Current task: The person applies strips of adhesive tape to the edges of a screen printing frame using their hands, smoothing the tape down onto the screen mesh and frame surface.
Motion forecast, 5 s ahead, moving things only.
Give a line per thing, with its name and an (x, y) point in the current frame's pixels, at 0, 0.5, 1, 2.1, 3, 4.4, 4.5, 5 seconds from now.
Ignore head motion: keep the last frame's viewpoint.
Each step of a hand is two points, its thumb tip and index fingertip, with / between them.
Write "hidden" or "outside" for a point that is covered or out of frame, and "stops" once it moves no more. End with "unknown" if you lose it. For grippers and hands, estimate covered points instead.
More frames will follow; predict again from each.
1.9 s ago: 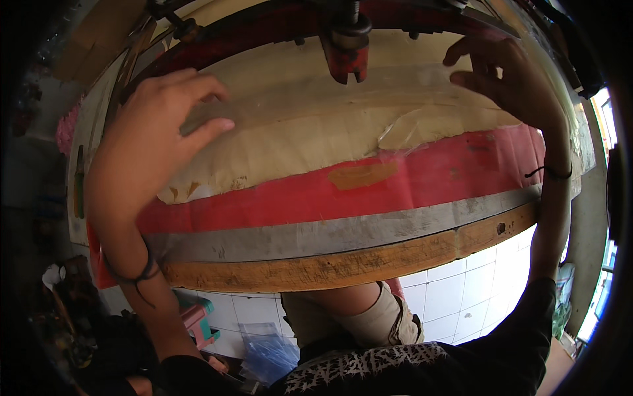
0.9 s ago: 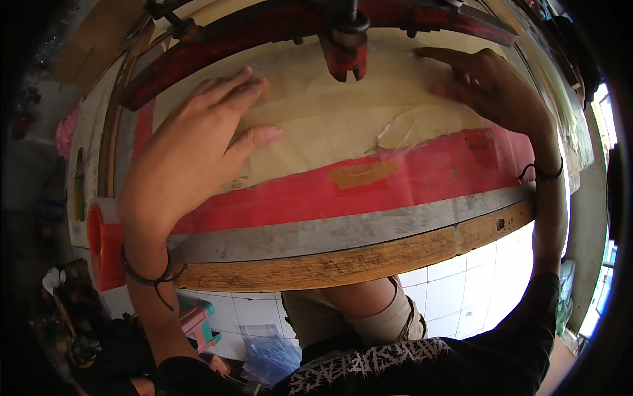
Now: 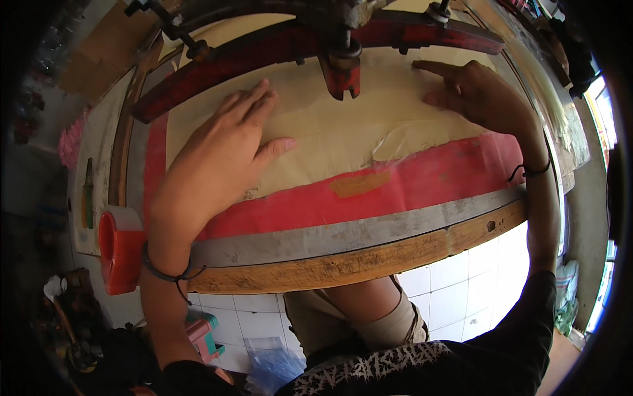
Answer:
left hand: (283, 143)/(268, 90) (292, 141)/(273, 88) (295, 147)/(267, 93) (296, 149)/(263, 97) unknown
right hand: (430, 98)/(419, 66) (435, 92)/(425, 67) (443, 94)/(425, 73) (450, 98)/(431, 71) (455, 97)/(437, 75) (455, 98)/(439, 76) (456, 98)/(441, 75) (452, 100)/(438, 78)

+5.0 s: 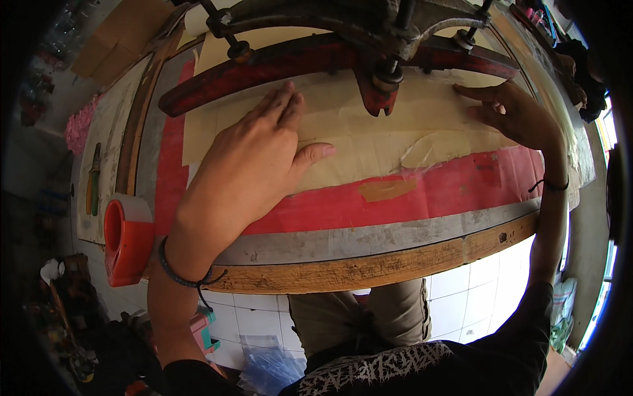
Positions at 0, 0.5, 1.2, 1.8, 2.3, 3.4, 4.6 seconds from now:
right hand: (471, 112)/(458, 89) (473, 114)/(460, 88) (473, 124)/(462, 101) (477, 209)/(481, 207) (474, 202)/(479, 204) (470, 197)/(480, 202) (471, 197)/(480, 200)

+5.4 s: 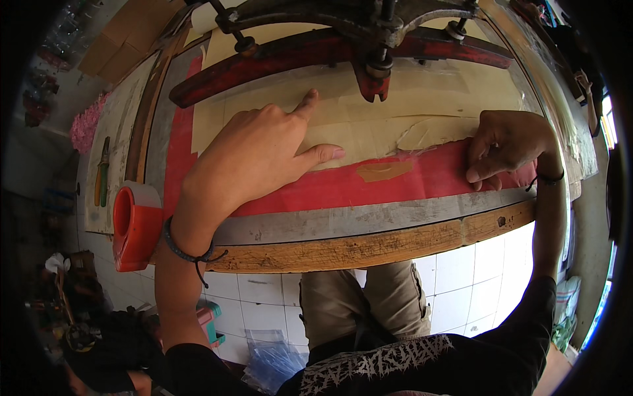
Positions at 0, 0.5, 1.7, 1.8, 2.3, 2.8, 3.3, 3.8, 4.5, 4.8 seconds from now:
clear plastic sheet: (358, 90) (359, 89) (362, 90) (362, 90) (362, 84) (362, 86) (361, 87) (363, 97) (367, 128) (363, 130)
left hand: (338, 155)/(302, 102) (339, 152)/(304, 97) (342, 154)/(310, 97) (341, 154)/(309, 99) (337, 149)/(308, 96) (342, 144)/(311, 93) (341, 140)/(314, 88) (330, 138)/(307, 97) (338, 150)/(304, 134) (325, 140)/(298, 112)
right hand: (469, 181)/(478, 185) (469, 180)/(478, 185) (476, 170)/(485, 174) (475, 143)/(486, 149) (463, 116)/(446, 78) (460, 110)/(448, 76) (456, 111)/(444, 76) (461, 133)/(443, 103) (468, 133)/(478, 128) (453, 130)/(450, 102)

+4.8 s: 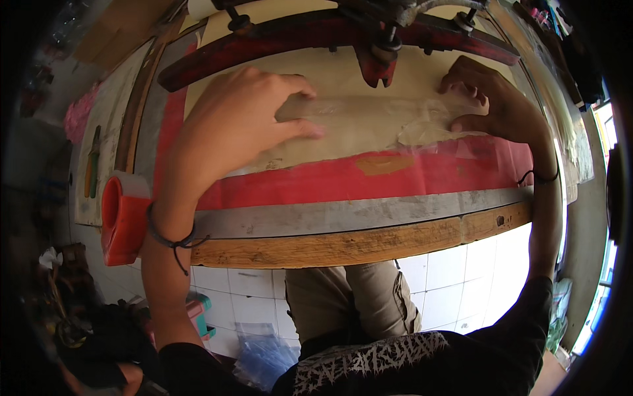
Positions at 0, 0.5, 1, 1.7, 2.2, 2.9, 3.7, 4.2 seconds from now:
clear plastic sheet: (361, 121) (366, 136) (367, 141) (369, 147) (372, 155) (368, 146) (351, 88) (356, 88)
left hand: (321, 130)/(293, 99) (306, 156)/(321, 125) (308, 151)/(303, 140) (291, 147)/(269, 137) (272, 166)/(259, 143) (286, 153)/(272, 142) (267, 122)/(260, 106) (276, 106)/(270, 79)
right hand: (454, 126)/(452, 97) (452, 114)/(457, 100) (447, 116)/(450, 108) (435, 128)/(427, 118) (447, 144)/(433, 134) (451, 134)/(438, 128) (464, 81)/(465, 72) (453, 108)/(438, 93)

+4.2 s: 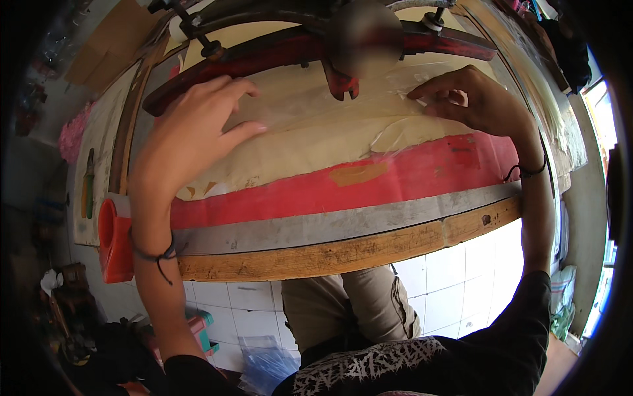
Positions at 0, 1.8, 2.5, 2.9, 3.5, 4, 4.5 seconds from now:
left hand: (255, 124)/(249, 98) (266, 141)/(249, 106) (267, 131)/(251, 104) (280, 140)/(272, 107) (304, 191)/(279, 173) (321, 211)/(284, 196) (330, 206)/(288, 190)
right hand: (432, 111)/(416, 97) (436, 100)/(421, 78) (443, 100)/(424, 77) (441, 123)/(444, 113) (450, 169)/(466, 157) (448, 164)/(466, 154) (448, 159)/(466, 153)

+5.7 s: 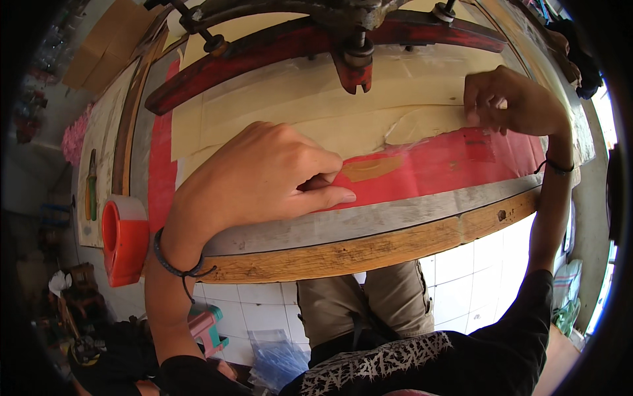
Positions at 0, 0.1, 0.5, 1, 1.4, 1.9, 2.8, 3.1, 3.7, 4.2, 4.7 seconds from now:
left hand: (338, 198)/(298, 185) (337, 197)/(299, 185) (336, 197)/(300, 183) (335, 197)/(296, 185) (334, 198)/(295, 185) (334, 198)/(293, 184) (291, 124)/(286, 85) (290, 125)/(277, 98) stops
right hand: (469, 117)/(478, 115) (466, 106)/(458, 86) (459, 117)/(446, 74) (458, 119)/(445, 74) (460, 118)/(446, 72) (461, 120)/(444, 75) (469, 134)/(447, 74) stops

